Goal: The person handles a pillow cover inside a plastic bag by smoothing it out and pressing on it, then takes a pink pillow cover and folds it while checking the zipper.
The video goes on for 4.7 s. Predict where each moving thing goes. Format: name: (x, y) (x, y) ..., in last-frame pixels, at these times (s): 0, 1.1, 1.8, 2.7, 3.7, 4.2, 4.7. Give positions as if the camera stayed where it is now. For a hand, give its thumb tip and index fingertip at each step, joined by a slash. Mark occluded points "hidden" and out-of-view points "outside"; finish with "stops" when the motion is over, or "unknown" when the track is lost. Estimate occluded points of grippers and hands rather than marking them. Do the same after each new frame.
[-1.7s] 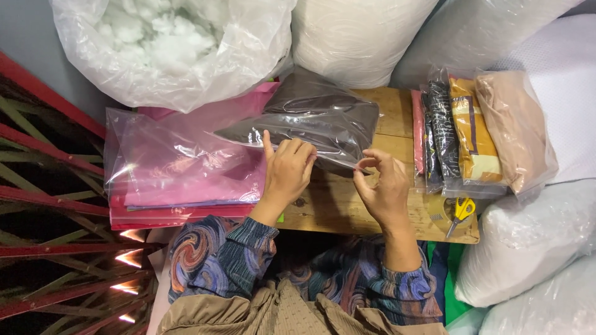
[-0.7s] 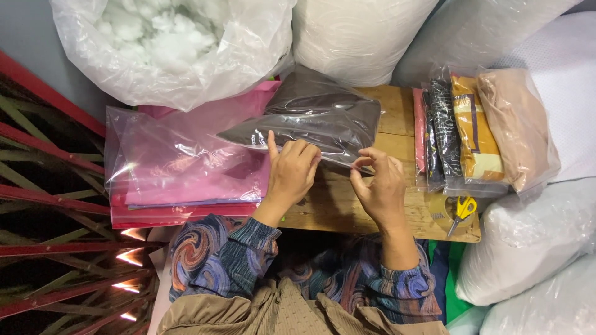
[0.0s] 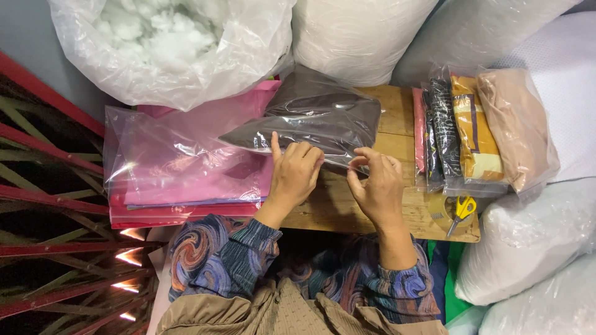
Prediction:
right hand: (351, 170)/(355, 151) (347, 170)/(348, 152) (346, 169)/(344, 150) (344, 169)/(340, 150) (338, 168)/(333, 152) (345, 167)/(341, 149) (338, 169)/(334, 151)

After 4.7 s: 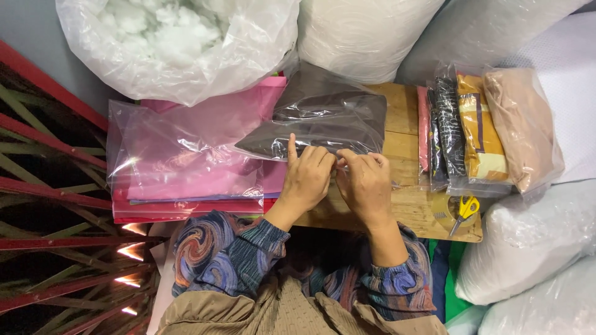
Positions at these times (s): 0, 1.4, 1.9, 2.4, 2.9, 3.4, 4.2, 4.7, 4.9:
brown pillow cover in clear zip bag: (327, 116) (337, 119) (339, 120) (341, 119) (339, 116) (335, 119) (313, 151) (314, 146) (316, 146)
left hand: (326, 163)/(331, 161) (325, 157)/(324, 158) (322, 156)/(320, 157) (327, 158)/(324, 161) (318, 154)/(314, 154) (304, 150)/(301, 151) (301, 187)/(295, 161) stops
right hand: (341, 168)/(337, 150) (349, 160)/(348, 148) (348, 160)/(345, 148) (336, 162)/(338, 160) (356, 155)/(360, 155) (407, 160)/(415, 161) (331, 181)/(343, 161) (324, 181)/(342, 160) (324, 180)/(341, 159)

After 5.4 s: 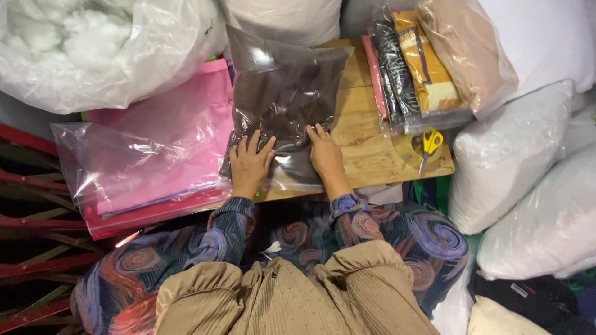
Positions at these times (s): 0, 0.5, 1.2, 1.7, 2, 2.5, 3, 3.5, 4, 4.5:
brown pillow cover in clear zip bag: (282, 110) (293, 177) (277, 172) (272, 150) (295, 105) (290, 135) (288, 136) (297, 152) (300, 141) (288, 148)
left hand: (275, 153)/(275, 139) (282, 168)/(267, 152) (250, 145)/(227, 131) (215, 162)/(208, 143) (204, 119)/(195, 103) (265, 83)/(231, 56) (284, 130)/(267, 111) (255, 154)/(252, 153) (258, 152)/(250, 143) (260, 146)/(256, 145)
right hand: (311, 143)/(306, 127) (324, 169)/(330, 154) (316, 139)/(332, 128) (339, 160)/(349, 138) (394, 130)/(410, 113) (331, 82)/(361, 64) (310, 133)/(323, 117) (342, 150)/(343, 150) (349, 146)/(356, 140) (343, 149)/(354, 136)

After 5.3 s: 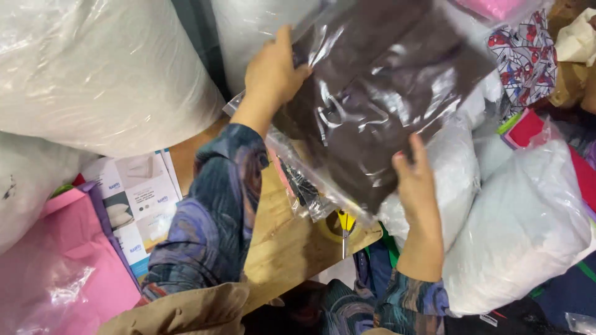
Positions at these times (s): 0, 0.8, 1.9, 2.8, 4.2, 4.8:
brown pillow cover in clear zip bag: (372, 98) (321, 146) stops
pink pillow cover: (70, 270) (70, 270) (67, 273) (159, 238) (169, 234) (171, 243)
left hand: (311, 69)/(289, 21) (271, 197)/(252, 169) (105, 298)/(110, 282) (185, 293)/(153, 258) (115, 317)/(133, 310) (106, 310)/(126, 297)
right hand: (404, 158)/(418, 135) (273, 219)/(264, 182) (127, 287)/(127, 288) (163, 265)/(163, 270) (116, 316)/(112, 309) (121, 297)/(123, 292)

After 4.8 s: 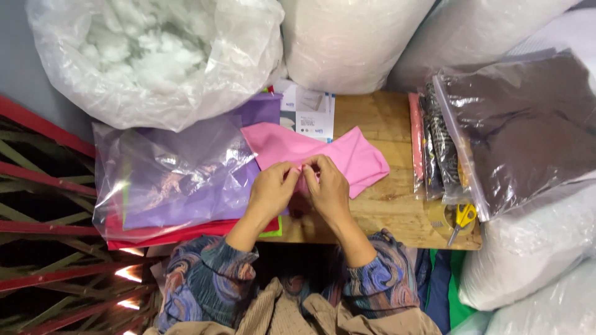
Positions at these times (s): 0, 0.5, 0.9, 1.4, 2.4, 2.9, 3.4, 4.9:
pink pillow cover: (317, 158) (309, 155) (298, 160) (290, 171) (300, 170) (332, 133) (323, 175) (329, 168)
left hand: (295, 169)/(299, 171) (245, 142)/(252, 144) (211, 140)/(214, 141) (269, 191)/(268, 188) (254, 173)/(255, 164) (253, 142)/(255, 135) (305, 243)/(314, 243) (270, 172)/(285, 171)
right hand: (306, 166)/(307, 164) (374, 143)/(374, 140) (415, 146)/(415, 145) (326, 182)/(325, 172) (341, 195)/(339, 179) (423, 152)/(426, 144) (380, 192)/(381, 191) (395, 198)/(389, 180)

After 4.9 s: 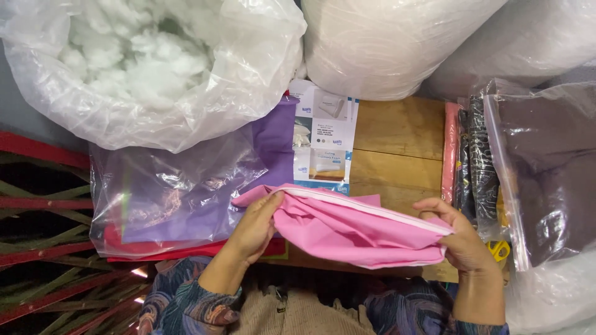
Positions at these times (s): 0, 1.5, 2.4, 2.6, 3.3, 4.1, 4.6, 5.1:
pink pillow cover: (352, 226) (343, 199) (332, 207) (337, 202) (341, 210) (345, 201) (327, 195) (347, 209)
left hand: (280, 195)/(296, 193) (286, 201)/(290, 170) (273, 174)/(295, 175) (285, 193)/(295, 178) (279, 181)/(287, 172) (293, 206)/(293, 186) (264, 185)/(271, 165) (281, 181)/(285, 173)
right hand: (420, 231)/(415, 206) (415, 194)/(409, 185) (391, 208)/(384, 200) (404, 201)/(400, 192) (418, 223)/(406, 204) (409, 200)/(393, 186) (391, 202)/(383, 198) (435, 220)/(423, 166)

